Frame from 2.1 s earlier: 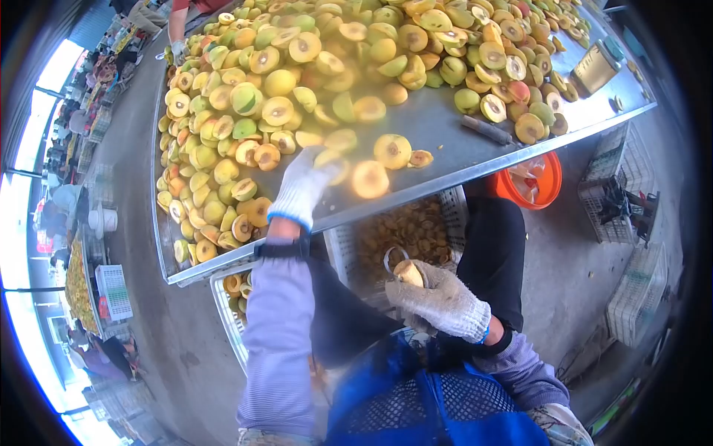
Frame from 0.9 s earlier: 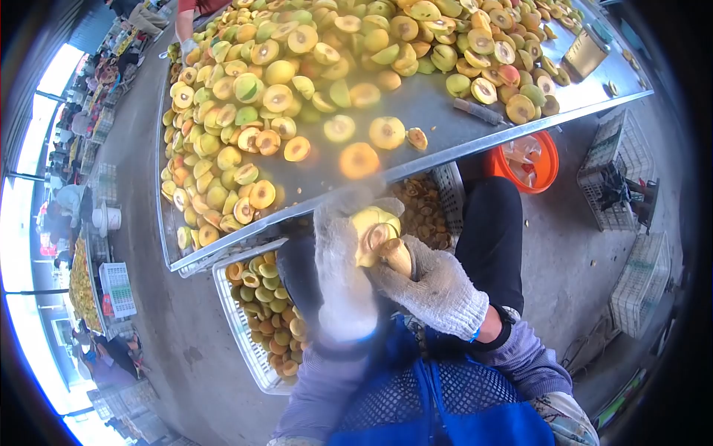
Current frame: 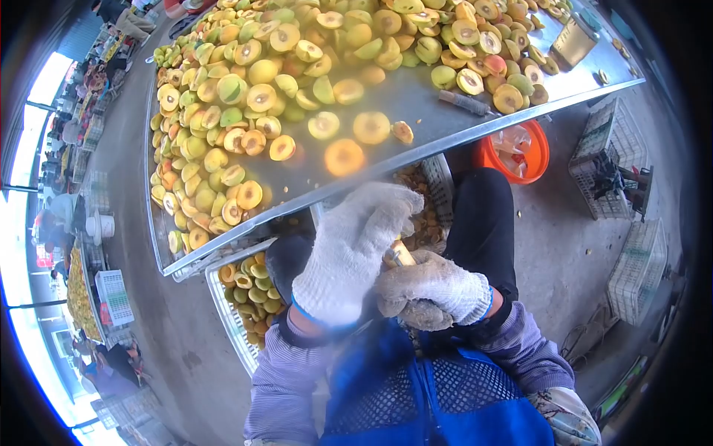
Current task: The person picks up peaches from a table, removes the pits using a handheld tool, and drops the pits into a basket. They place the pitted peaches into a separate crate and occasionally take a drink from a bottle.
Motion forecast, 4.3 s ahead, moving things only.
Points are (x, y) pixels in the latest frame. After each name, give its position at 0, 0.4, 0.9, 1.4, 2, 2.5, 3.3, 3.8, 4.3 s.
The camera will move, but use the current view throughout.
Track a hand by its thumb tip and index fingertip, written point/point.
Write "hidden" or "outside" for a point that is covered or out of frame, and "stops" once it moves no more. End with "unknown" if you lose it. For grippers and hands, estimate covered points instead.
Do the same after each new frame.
pitting tool with light wooden handle: (400, 255) (407, 276) (403, 274) (401, 234) (389, 230) (392, 234) (385, 257) (410, 261) (414, 242)
yellow peach half: (390, 244) (408, 249) (396, 252) hidden hidden hidden hidden hidden hidden
yellow-green peach half: (324, 125) (324, 125) (324, 125) (324, 125) (321, 139) (331, 190) (359, 237) hidden hidden
peach pit with yellow flesh: hidden hidden hidden (392, 215) (376, 218) (379, 220) hidden hidden hidden
left hand: (399, 207)/(411, 211) (396, 246)/(422, 235) (357, 216)/(411, 222) (262, 217)/(249, 207) (323, 138)/(309, 123) (335, 184)/(334, 160) (322, 230)/(345, 193) (395, 265)/(394, 222) (397, 223)/(411, 192)
right hand: (388, 287)/(386, 304) (426, 291)/(393, 297) (419, 295)/(396, 296) (391, 261)/(401, 274) (383, 246)/(375, 256) (373, 249)/(381, 242) (368, 277)/(367, 265) (394, 293)/(379, 285) (390, 265)/(394, 277)

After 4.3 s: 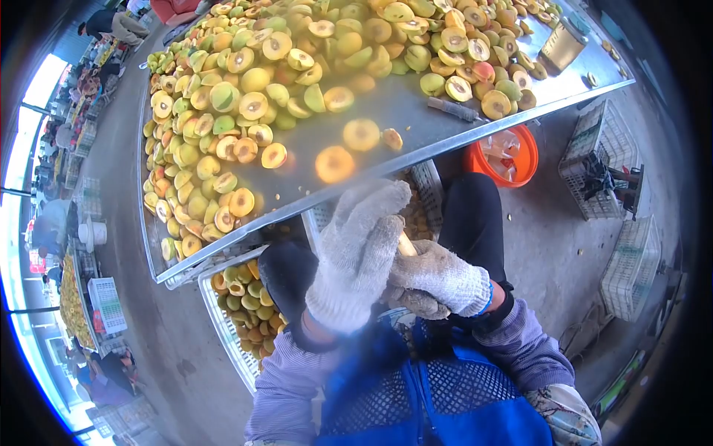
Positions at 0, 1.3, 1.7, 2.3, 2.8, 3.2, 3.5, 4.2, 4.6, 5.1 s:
pitting tool with light wooden handle: (404, 245) hidden (409, 252) (402, 240) (432, 214) (415, 224) (407, 228) (392, 155) (386, 104) (386, 104)
pitting tool with dark gray handle: (453, 109) (453, 109) (453, 109) (453, 109) (453, 109) (453, 109) (453, 109) (453, 109) (440, 114) (414, 124)
yellow-green peach half: hidden hidden hidden (406, 221) (376, 230) (356, 235) (350, 249) (305, 179) (305, 172) (315, 187)
left hand: (387, 227)/(400, 197) (413, 266)/(403, 218) (414, 238)/(427, 216) (388, 195)/(401, 191) (376, 223)/(376, 200) (369, 232)/(370, 214) (375, 238)/(351, 219) (311, 172)/(305, 165) (307, 172)/(303, 166) (324, 188)/(319, 172)
right hand: (382, 268)/(385, 280) (409, 275)/(394, 287) (405, 286)/(390, 298) (386, 248)/(385, 262) (404, 230)/(400, 218) (383, 241)/(401, 219) (374, 246)/(389, 230) (381, 137)/(381, 131) (443, 114)/(447, 102) (421, 102)/(432, 105)

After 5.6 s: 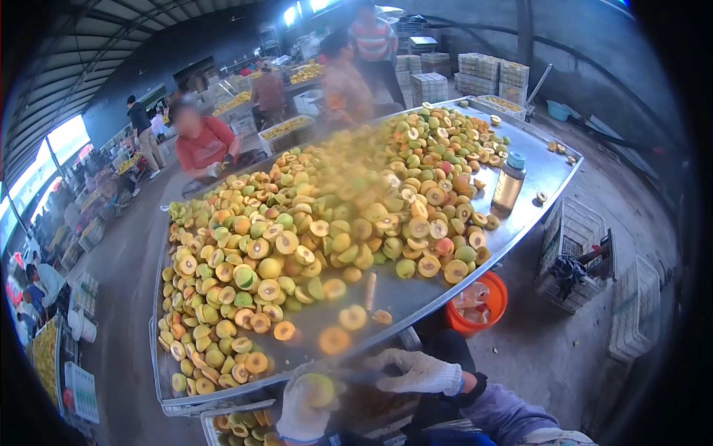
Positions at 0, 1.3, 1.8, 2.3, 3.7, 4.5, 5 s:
pitting tool with dark gray handle: (368, 376) (369, 400) (372, 406) hidden (377, 405) (379, 398) (369, 399)
yellow-green peach half: (317, 390) (343, 391) (353, 389) hidden (376, 389) hidden hidden
left hand: (309, 380)/(320, 370) (313, 382)/(335, 367) (341, 392)/(346, 373) (375, 385)/(369, 367) (370, 385)/(379, 377) (256, 408)/(247, 403) (338, 342)/(318, 333)
right hand: (379, 387)/(368, 366) (363, 414)/(377, 402) (362, 417)/(360, 423) (376, 411)/(378, 430) (389, 414)/(389, 425) (388, 412)/(383, 424) (365, 413)/(369, 423)

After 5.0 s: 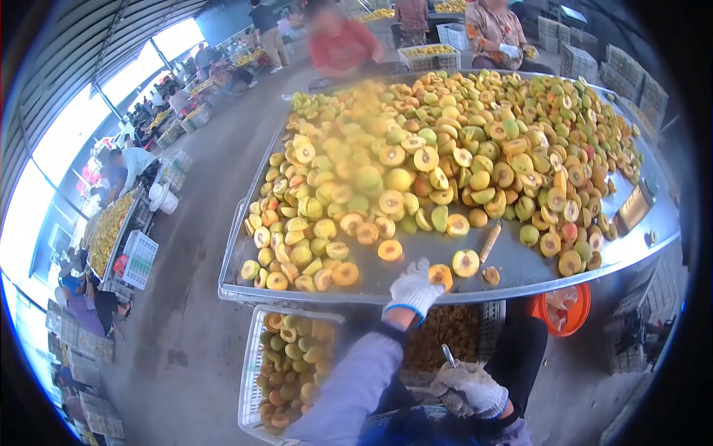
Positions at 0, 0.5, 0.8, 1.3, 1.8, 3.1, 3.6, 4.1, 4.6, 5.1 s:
pitting tool with dark gray handle: (451, 361) (464, 346) (463, 350) (459, 352) (463, 348) (461, 365) (463, 358) (491, 353) (462, 362) (442, 367)
orange peach half: (439, 278) (446, 290) (464, 323) (467, 334) (462, 337) (464, 343) (462, 348) (448, 346) (427, 350) (439, 350)
left hand: (441, 285)/(424, 267) (437, 282)/(440, 267) (443, 310)/(450, 296) (455, 325)/(457, 314) (464, 332)/(464, 309) (453, 345)/(460, 322) (462, 345)/(472, 318) (449, 338)/(432, 302) (426, 345)/(425, 320) (417, 333)/(428, 315)
right hand: (441, 376)/(438, 388) (451, 355)/(450, 362) (445, 357)/(449, 361) (445, 367)/(439, 369) (447, 362)/(442, 361) (439, 378)/(434, 376) (448, 372)/(441, 374) (471, 352)/(467, 353) (444, 373)/(447, 375) (427, 376)/(433, 374)

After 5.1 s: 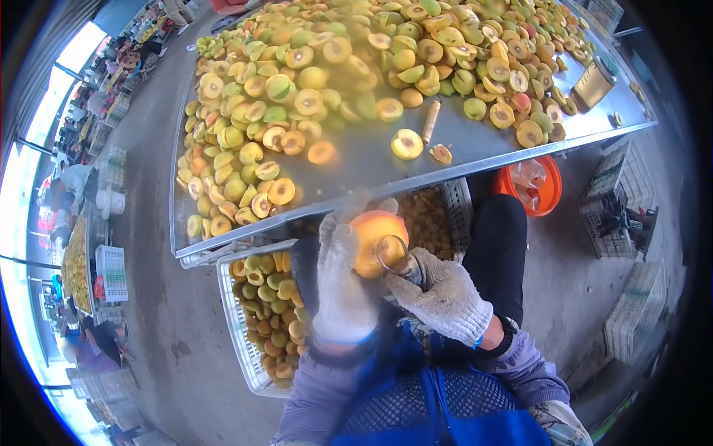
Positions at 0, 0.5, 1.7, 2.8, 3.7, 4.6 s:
pitting tool with dark gray handle: (404, 265) (431, 263) (407, 270) (440, 272) (430, 292) (400, 271)
orange peach half: (378, 242) (398, 219) (379, 241) (420, 226) (451, 262) hidden
left hand: (350, 228)/(365, 205) (407, 265)/(402, 215) (345, 218)/(369, 196) (426, 269)/(430, 228) (430, 268)/(445, 232) (287, 308)/(274, 301)
right hand: (388, 281)/(397, 276) (410, 283)/(405, 289) (388, 289)/(395, 289) (415, 295)/(400, 302) (450, 303)/(421, 310) (389, 284)/(399, 304)

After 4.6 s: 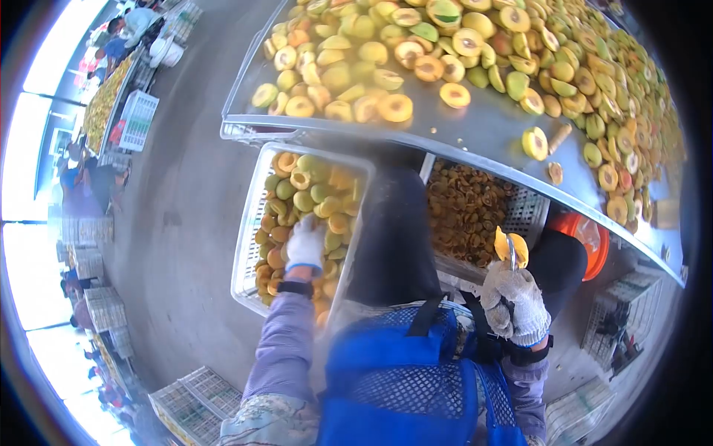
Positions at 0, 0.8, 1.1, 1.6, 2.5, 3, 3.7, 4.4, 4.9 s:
pitting tool with dark gray handle: (514, 265) (482, 274) (505, 274) (554, 261) (561, 253) (575, 260) (550, 266) (542, 272) (557, 288)
yellow peach half: (535, 144) (535, 144) (535, 144) (536, 144) (558, 216) (569, 227) (535, 225) (541, 239) (561, 249)
left hand: (324, 228)/(311, 214) (509, 255)/(519, 230) (501, 243)/(503, 237) (546, 149)/(531, 119) (596, 198)/(576, 181) (611, 216)/(592, 184) (566, 205)/(559, 187) (576, 220)/(565, 200) (593, 268)/(592, 224)
right hand: (500, 273)/(491, 296) (463, 278)/(466, 290) (495, 284)/(490, 286) (546, 260)/(540, 273) (553, 256)/(544, 255) (569, 262)/(554, 259) (538, 272)/(532, 278) (533, 276)/(526, 264) (543, 296)/(523, 292)

